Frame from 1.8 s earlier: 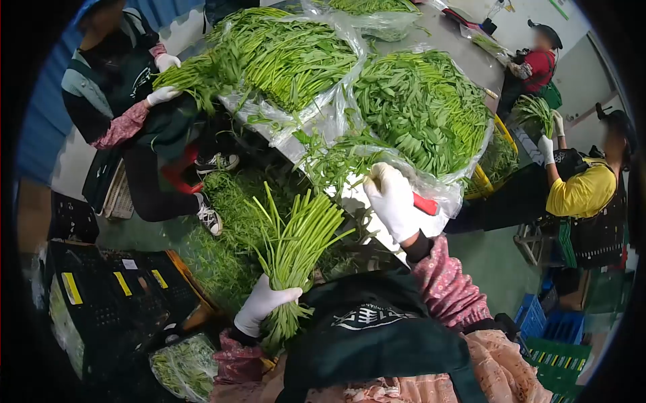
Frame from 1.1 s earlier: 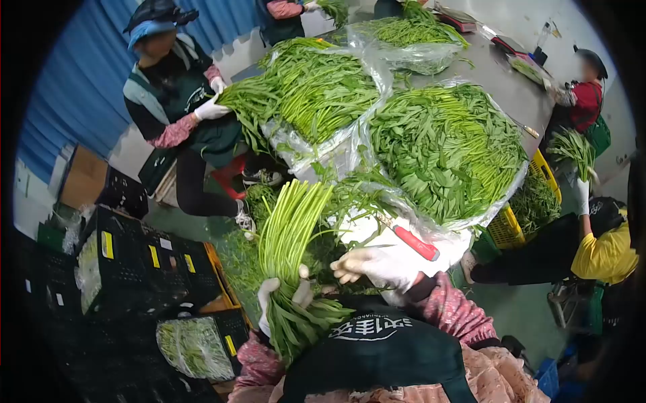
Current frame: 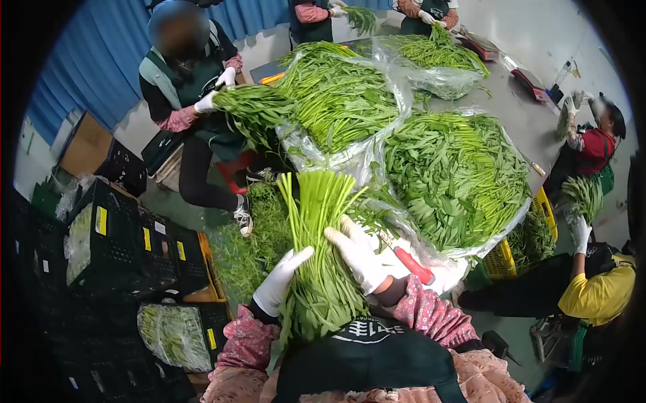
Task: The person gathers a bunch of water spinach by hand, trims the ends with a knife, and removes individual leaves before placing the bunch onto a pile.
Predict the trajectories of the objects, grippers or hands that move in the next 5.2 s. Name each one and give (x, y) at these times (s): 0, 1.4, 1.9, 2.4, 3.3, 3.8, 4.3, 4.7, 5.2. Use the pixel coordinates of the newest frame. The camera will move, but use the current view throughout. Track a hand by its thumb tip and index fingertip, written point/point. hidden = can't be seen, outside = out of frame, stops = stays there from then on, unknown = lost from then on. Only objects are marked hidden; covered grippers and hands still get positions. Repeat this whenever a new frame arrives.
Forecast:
bunch of water spinach: (317, 262) (329, 294) (333, 294) (332, 290) (321, 294) (314, 301) (312, 301) (315, 299) (314, 296)
left hand: (309, 249)/(322, 242) (331, 300)/(336, 289) (328, 297)/(330, 288) (328, 299)/(328, 290) (316, 303)/(323, 297) (305, 303)/(319, 300) (299, 302)/(319, 295) (307, 299)/(331, 295) (304, 299)/(328, 293)
right hand: (326, 230)/(331, 212) (347, 279)/(357, 269) (356, 255)/(355, 246) (331, 289)/(339, 281) (340, 255)/(340, 235) (349, 255)/(347, 240) (354, 287)/(353, 283) (348, 287)/(345, 278) (340, 291)/(342, 273)

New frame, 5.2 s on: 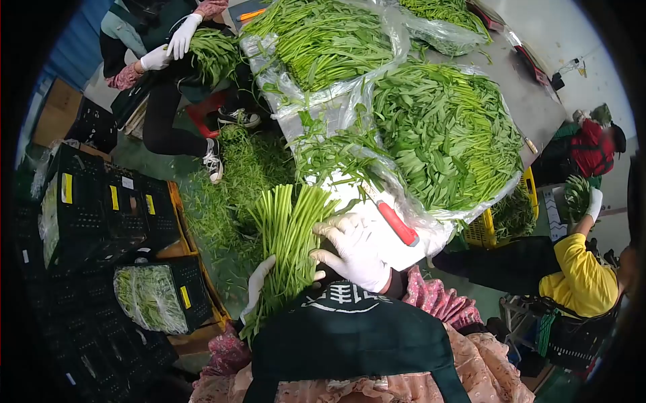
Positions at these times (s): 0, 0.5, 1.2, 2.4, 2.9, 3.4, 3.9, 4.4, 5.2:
bunch of water spinach: (287, 258) (289, 253) (284, 256) (310, 289) (281, 216) (346, 176) (335, 191) (336, 188) (333, 192)
left hand: (276, 261)/(302, 253) (274, 259)/(293, 253) (265, 257)/(296, 250) (303, 307)/(317, 273) (311, 259)/(353, 231) (321, 213)/(343, 207) (326, 243)/(335, 236) (336, 244)/(339, 224) (318, 236)/(323, 226)
right hand: (317, 253)/(319, 231) (317, 247)/(324, 237) (395, 181)/(396, 171) (289, 278)/(285, 239) (347, 310)/(319, 265) (330, 225)/(342, 207) (345, 237)/(343, 229) (339, 237)/(334, 220) (338, 231)/(333, 215)

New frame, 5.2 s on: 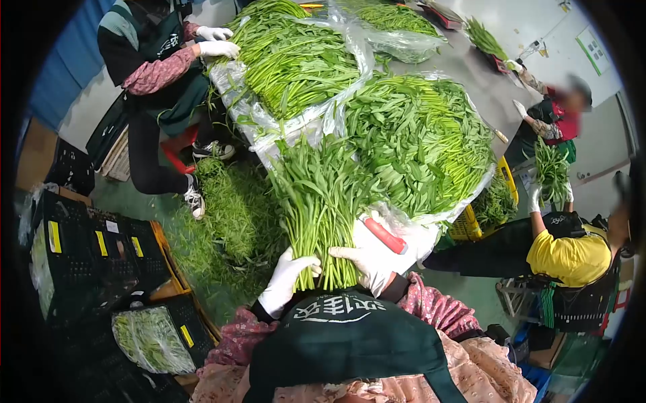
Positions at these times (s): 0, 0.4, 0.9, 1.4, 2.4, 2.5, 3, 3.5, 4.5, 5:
bunch of water spinach: (321, 217) (317, 212) (158, 203) (186, 253) (277, 213) (280, 216) (285, 212) (300, 222) (217, 253) (222, 257)
left hand: (313, 260)/(316, 249) (293, 263)/(296, 245) (139, 301)/(141, 294) (163, 288)/(165, 282) (273, 253)/(273, 239) (284, 251)/(283, 237) (298, 257)/(290, 234) (323, 286)/(323, 265) (255, 285)/(250, 274) (242, 278)/(237, 268)
right hand: (332, 253)/(324, 239) (339, 255)/(331, 234) (303, 165)/(283, 150) (237, 235)/(232, 229) (308, 226)/(296, 223) (300, 239)/(288, 240) (298, 251)/(294, 225) (310, 267)/(306, 275) (319, 231)/(307, 230) (321, 227)/(311, 224)

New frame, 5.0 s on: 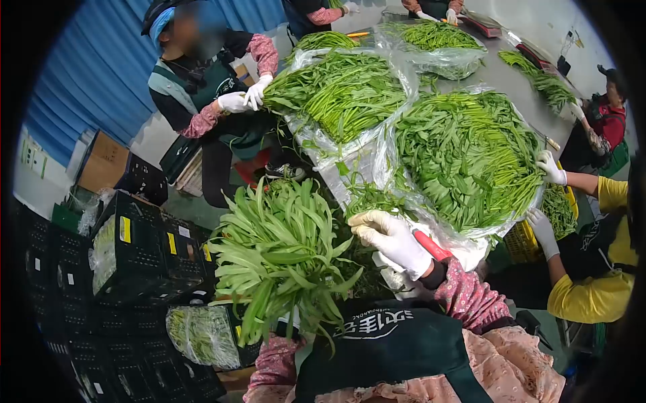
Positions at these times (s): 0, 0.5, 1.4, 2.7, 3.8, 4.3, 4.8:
bunch of water spinach: (282, 256) (274, 244) (293, 245) (278, 238) (272, 232) (266, 217) (283, 198)
left hand: (296, 276)/(293, 267) (278, 271)/(275, 262) (276, 263)/(274, 256) (267, 270)/(263, 259) (271, 267)/(265, 248) (253, 251)/(243, 229) (249, 236)/(253, 224)
right hand: (360, 228)/(354, 226) (356, 225)/(349, 227) (318, 233)/(312, 189) (359, 228)/(354, 231) (334, 250)/(335, 259) (356, 258)/(375, 257) (371, 254)/(376, 250)

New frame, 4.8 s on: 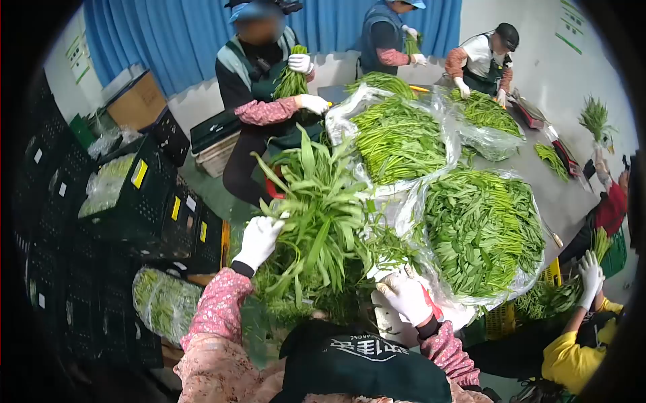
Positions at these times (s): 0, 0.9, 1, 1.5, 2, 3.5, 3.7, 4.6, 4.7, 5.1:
bunch of water spinach: (315, 212) (340, 232) (339, 233) (340, 235) (322, 235) (381, 253) (371, 247) (339, 240) (341, 232) (339, 242)
left hand: (270, 233)/(278, 224) (296, 236)/(306, 226) (297, 236)/(313, 223) (298, 238)/(316, 224) (283, 238)/(291, 224) (362, 299)/(350, 261) (361, 300)/(364, 287) (332, 285)/(354, 276) (330, 290)/(354, 278) (324, 286)/(330, 290)
right hand: (380, 288)/(384, 286) (355, 235)/(360, 218) (354, 235)/(361, 221) (345, 239)/(367, 239) (413, 297)/(395, 293) (353, 279)/(346, 269) (341, 277)/(347, 261) (364, 261)/(360, 260) (387, 247)/(372, 247) (385, 256)/(379, 248)

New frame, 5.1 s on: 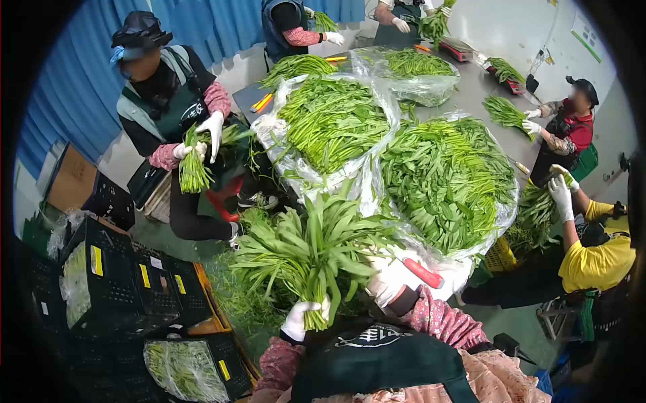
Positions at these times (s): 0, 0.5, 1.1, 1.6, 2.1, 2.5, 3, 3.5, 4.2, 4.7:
bunch of water spinach: (311, 254) (274, 263) (255, 264) (260, 265) (249, 267) (261, 265) (250, 270) (266, 259) (369, 260) (369, 262)
left hand: (316, 304)/(323, 305) (279, 307)/(284, 297) (243, 296)/(254, 290) (251, 300)/(265, 293) (235, 297)/(257, 291) (259, 304)/(266, 293) (264, 304)/(278, 287) (309, 296)/(302, 282) (375, 301)/(372, 281) (376, 311)/(365, 286)
right hand: (363, 251)/(355, 245) (376, 222)/(369, 214) (289, 253)/(292, 231) (272, 256)/(264, 242) (279, 267)/(276, 261) (311, 232)/(302, 218) (340, 303)/(336, 295) (322, 301)/(320, 280) (377, 287)/(377, 280) (379, 307)/(378, 288)

